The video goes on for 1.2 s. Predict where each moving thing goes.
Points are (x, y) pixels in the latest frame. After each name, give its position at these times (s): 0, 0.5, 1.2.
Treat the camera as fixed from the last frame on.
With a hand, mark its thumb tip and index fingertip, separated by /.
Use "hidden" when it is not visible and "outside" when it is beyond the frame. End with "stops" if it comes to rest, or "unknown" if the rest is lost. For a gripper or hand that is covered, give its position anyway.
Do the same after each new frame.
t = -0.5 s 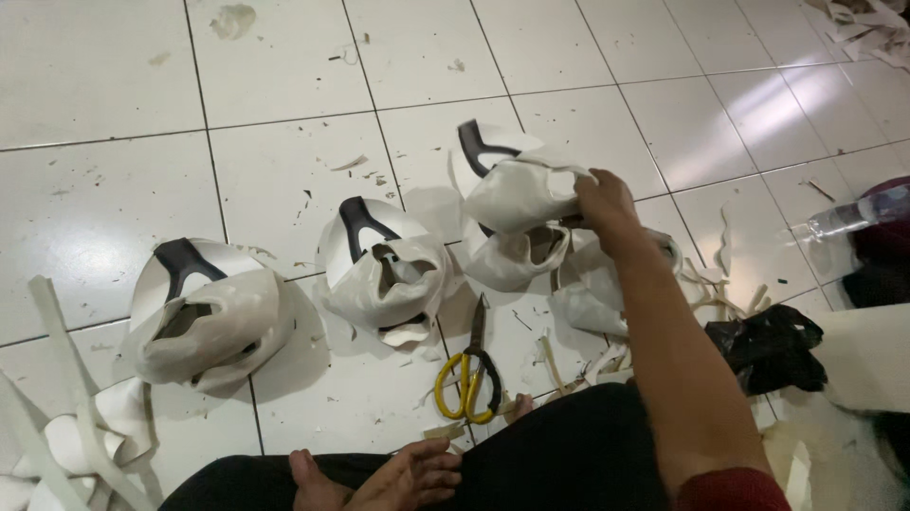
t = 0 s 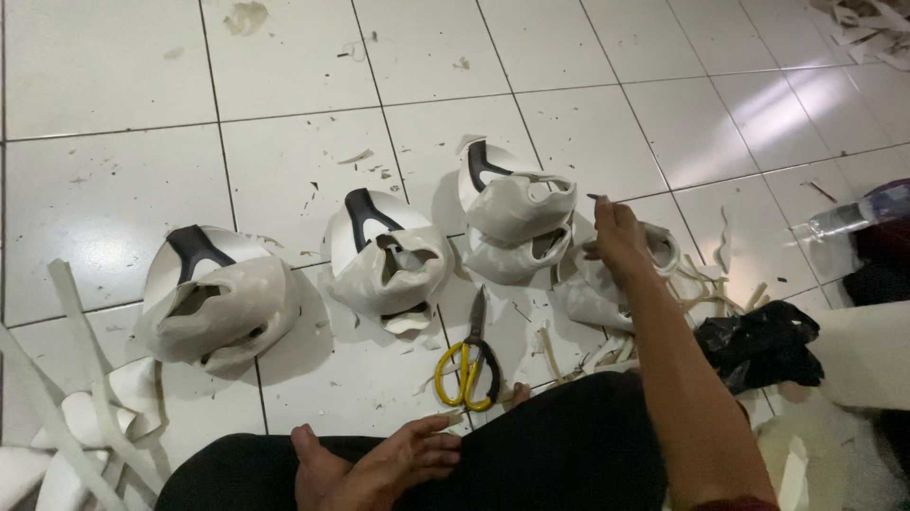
left hand: (318, 417)/(448, 427) (425, 446)/(443, 430) (467, 502)/(452, 489)
right hand: (602, 206)/(608, 218) (592, 376)/(595, 371) (688, 497)/(707, 451)

